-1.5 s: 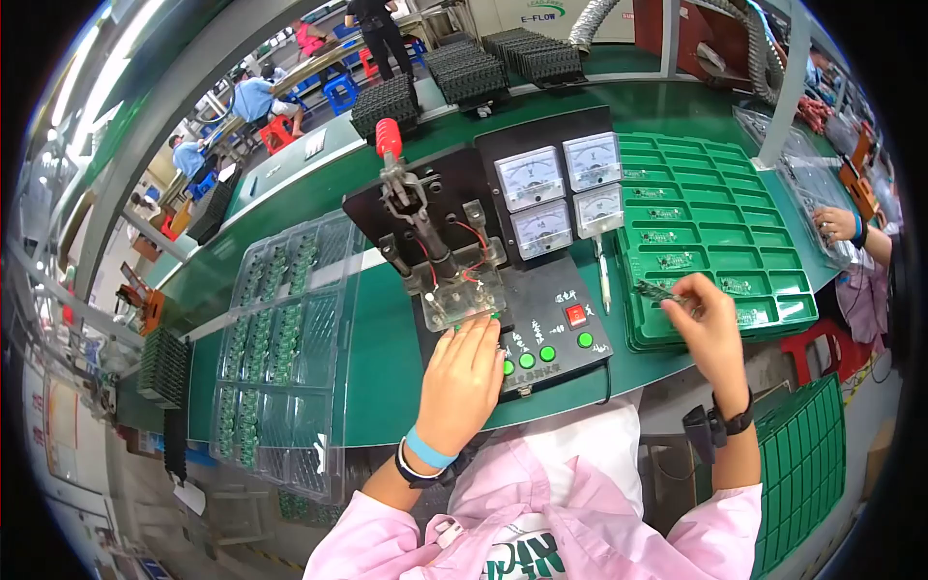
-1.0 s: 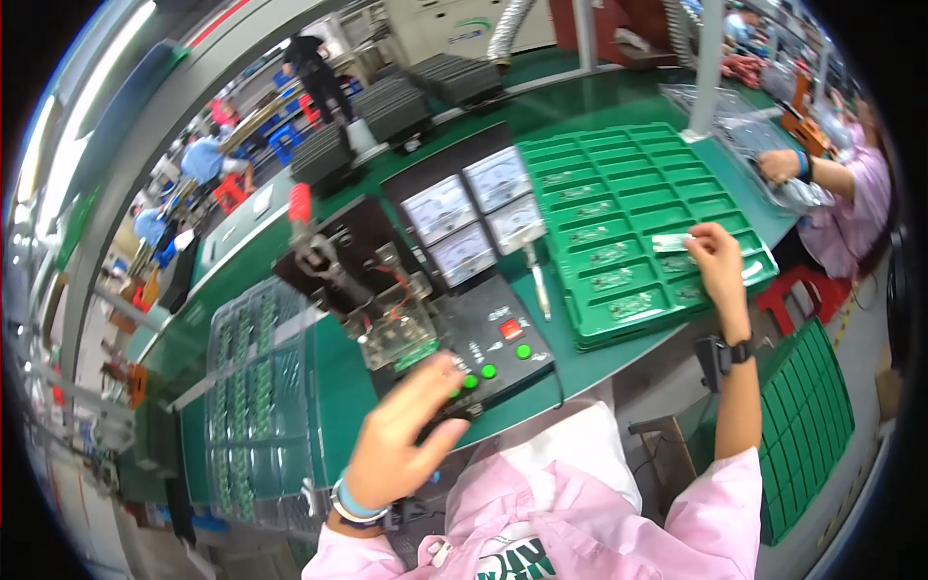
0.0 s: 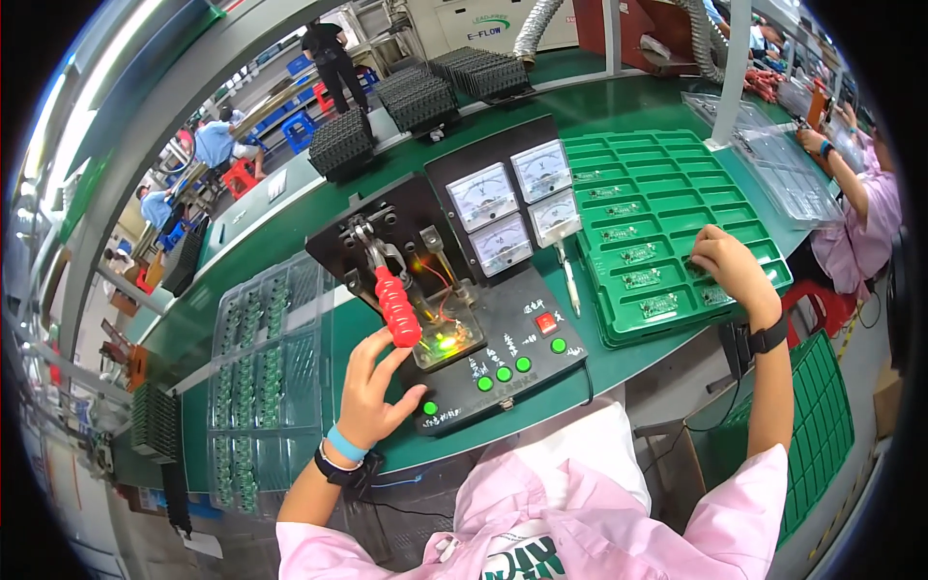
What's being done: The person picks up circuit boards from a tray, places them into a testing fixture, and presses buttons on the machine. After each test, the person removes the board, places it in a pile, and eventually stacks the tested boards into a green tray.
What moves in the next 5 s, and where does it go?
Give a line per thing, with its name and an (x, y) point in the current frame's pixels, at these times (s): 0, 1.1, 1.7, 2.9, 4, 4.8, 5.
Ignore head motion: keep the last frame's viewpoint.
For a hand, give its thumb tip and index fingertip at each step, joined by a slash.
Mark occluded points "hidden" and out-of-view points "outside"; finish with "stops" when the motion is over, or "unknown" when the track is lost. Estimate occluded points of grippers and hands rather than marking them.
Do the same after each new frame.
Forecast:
red-handled clamp lever: (396, 307) (396, 307) (341, 167) (339, 176) stops
bunch of green circuit boards: (270, 386) (270, 386) (270, 386) (277, 392) (276, 408) (360, 385) (399, 380)
left hand: (420, 389)/(405, 347) (438, 420)/(411, 345) (388, 397)/(363, 351) (283, 414)/(279, 370) (289, 419)/(275, 397) (363, 401)/(352, 375) (394, 398)/(386, 370)
right hand: (697, 262)/(696, 254) (518, 413)/(498, 394) (363, 240)/(342, 164) (493, 345)/(488, 315) stops

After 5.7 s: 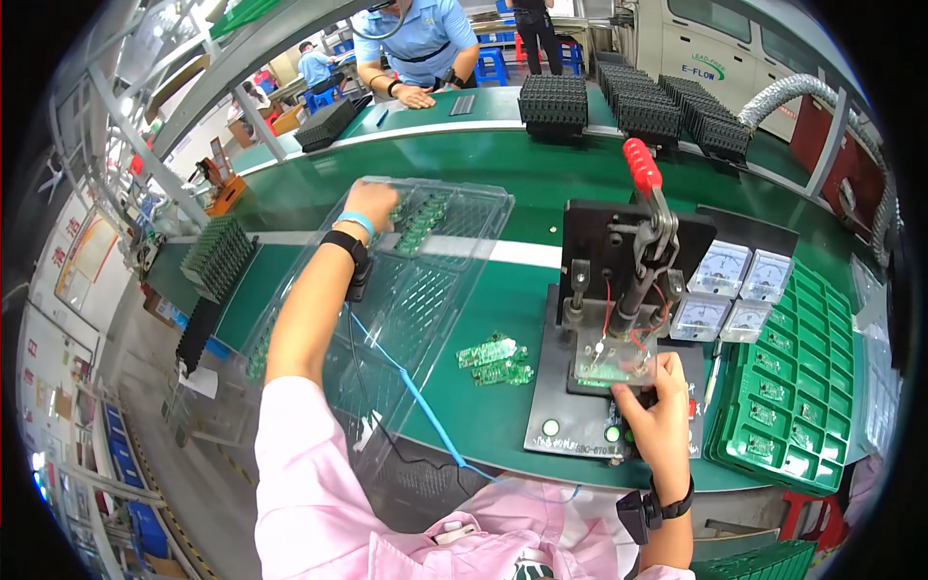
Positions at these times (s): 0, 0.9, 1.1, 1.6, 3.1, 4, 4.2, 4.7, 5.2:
small green circuit board: (603, 376) (603, 376) (603, 376) (607, 378) (803, 419) hidden hidden hidden hidden
bunch of green circuit boards: (422, 225) (424, 232) (417, 236) (460, 249) (515, 325) stops
bunch of green circuit boards: (390, 215) (390, 215) (390, 215) (390, 215) (378, 216) (376, 225) (373, 223) (352, 223) (355, 216)
left hand: (386, 231)/(392, 205) (410, 258)/(424, 224) (405, 260)/(415, 229) (454, 272)/(443, 241) (348, 241)/(390, 185) (371, 244)/(379, 216) (374, 238)/(375, 216) (336, 237)/(345, 220) (333, 236)/(364, 201)
right hand: (622, 392)/(629, 368) (624, 404)/(635, 384) (623, 399)/(633, 378) (614, 398)/(629, 373) (801, 432)/(810, 430) (792, 453)/(800, 439) (747, 456)/(752, 443) (623, 457)/(635, 442) (632, 449)/(632, 437)

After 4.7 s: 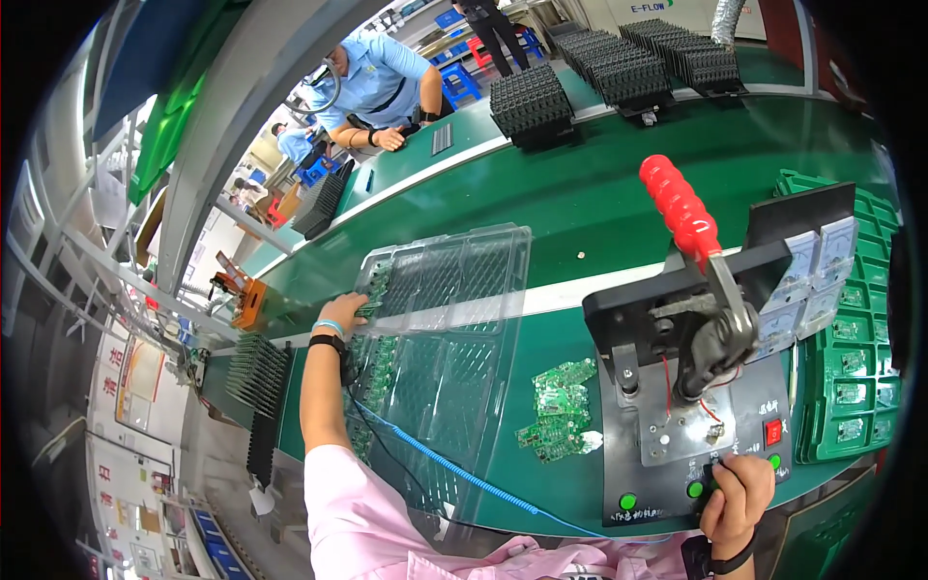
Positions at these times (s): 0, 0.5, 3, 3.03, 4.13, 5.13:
bunch of green circuit boards: (370, 303) (370, 295) (359, 278) (359, 276) (351, 303) (543, 502)
left hand: (359, 322)/(363, 302) (356, 323)/(374, 276) (366, 296)/(355, 278) (368, 291)/(356, 274) (362, 315)/(342, 291) (556, 493)/(547, 454)
right hand: (707, 493)/(718, 472) (715, 488)/(713, 472) (711, 493)/(717, 483) (712, 492)/(718, 483) (713, 472)/(717, 462) (712, 453)/(714, 456)

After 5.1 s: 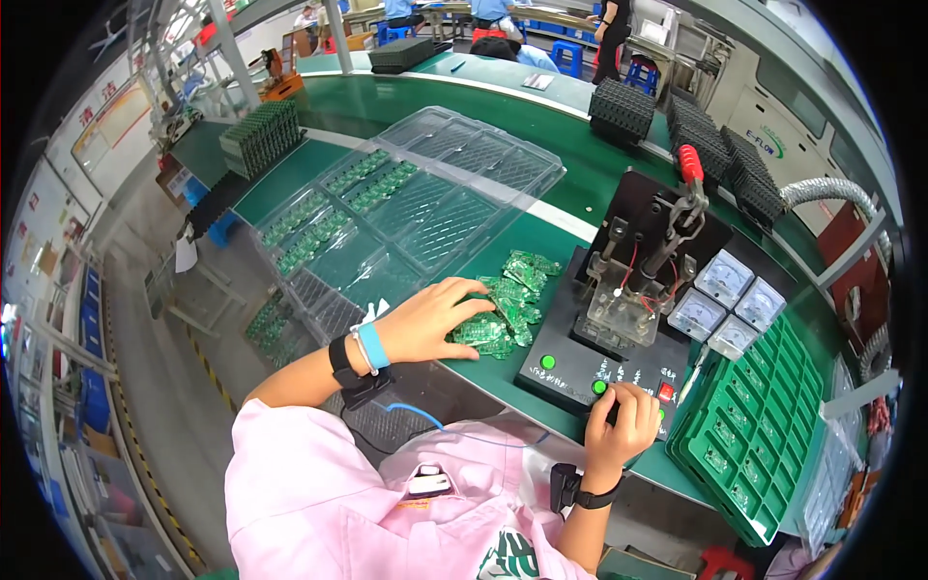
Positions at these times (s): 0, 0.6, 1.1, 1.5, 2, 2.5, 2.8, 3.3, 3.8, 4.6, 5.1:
red-handled clamp lever: (690, 164) (690, 164) (690, 164) (690, 164) (690, 164) (690, 164) (686, 164) (644, 295) (614, 311) (614, 302) (691, 168)
small green circuit board: hidden (480, 325) (614, 340) (619, 339) (613, 338) (608, 330) (610, 336) (614, 325) stops
left hand: (477, 350)/(496, 306) (470, 344)/(479, 322) (586, 352)/(603, 336) (594, 389)/(610, 339) (608, 419)/(614, 339) (605, 424)/(617, 335) (594, 426)/(611, 336) (553, 404)/(562, 379) (535, 361)/(544, 336) (533, 373)/(561, 321) (471, 348)/(474, 324)
right hand: (611, 390)/(613, 391) (609, 390)/(612, 388) (601, 393)/(606, 388) (602, 395)/(607, 389) (706, 279)/(712, 252) (688, 163)/(690, 157) (686, 163)/(689, 156) (654, 289)/(704, 243) (611, 436)/(636, 416) (586, 380)/(593, 351) (679, 345)/(677, 328)

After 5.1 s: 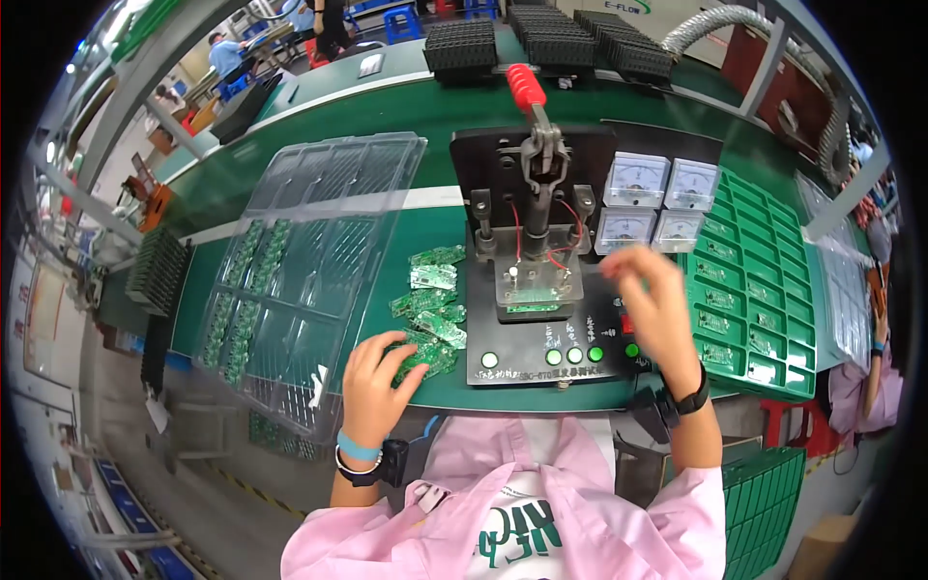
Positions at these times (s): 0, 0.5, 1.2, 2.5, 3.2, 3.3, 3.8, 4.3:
red-handled clamp lever: (525, 87) (525, 87) (525, 87) (525, 87) (540, 266) (563, 146) (534, 236) (519, 89)
small green circuit board: (532, 302) (538, 294) (724, 347) (753, 268) stops
small green circuit board: hidden (408, 358) (529, 300) stops
left hand: (418, 371)/(409, 349) (406, 373)/(407, 355) (541, 350)/(541, 314) (465, 353)/(479, 332) (487, 363)/(491, 303) (478, 359)/(474, 301) (494, 371)/(484, 322) (506, 390)/(491, 359)
right hand: (616, 270)/(607, 252) (562, 307)/(568, 290) (732, 345)/(741, 332) (561, 397)/(564, 368) (525, 350)/(525, 326) (512, 335)/(509, 309) (534, 365)/(516, 266) (532, 337)/(518, 293)

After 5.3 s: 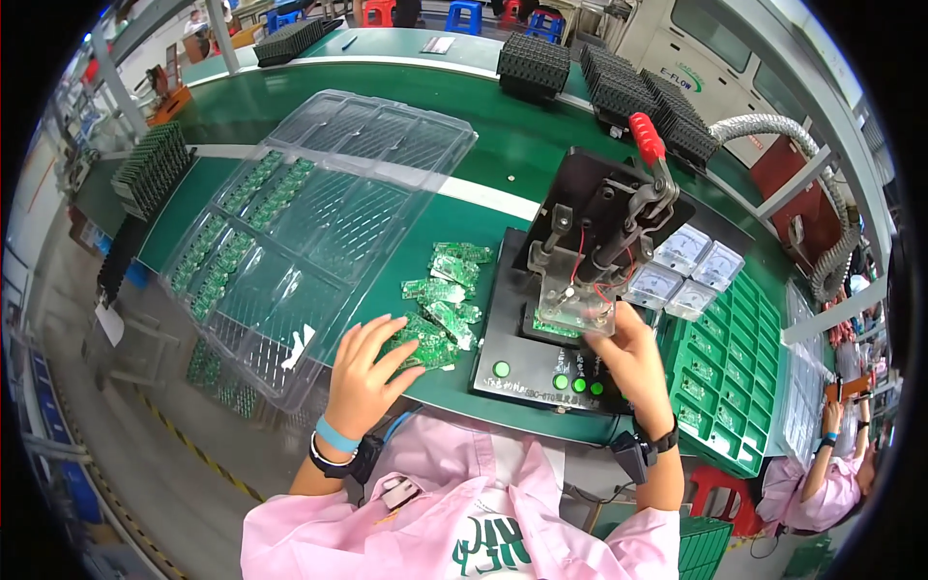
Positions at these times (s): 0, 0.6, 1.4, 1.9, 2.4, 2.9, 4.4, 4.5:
red-handled clamp lever: (647, 138) (647, 138) (647, 138) (608, 261) (569, 281) stops
small green circuit board: (558, 326) (655, 347) (750, 337) stops
small green circuit board: hidden (395, 359) (527, 313) (518, 315) (518, 315) (518, 315) (538, 311) (573, 326)
small green circuit board: hidden hidden hidden hidden hidden hidden (381, 301) (418, 316)
left hand: (413, 366)/(410, 345) (409, 369)/(409, 355) (529, 373)/(554, 332) (500, 426)/(511, 384) (479, 353)/(489, 319) (492, 368)/(510, 303) (389, 318)/(391, 300) (419, 323)/(430, 305)
right hand: (595, 329)/(594, 323) (672, 341)/(680, 326) (670, 229)/(689, 188) (576, 342)/(631, 292) (555, 427)/(571, 405) (551, 419)/(557, 395) (562, 329)/(576, 314) (572, 337)/(583, 325)

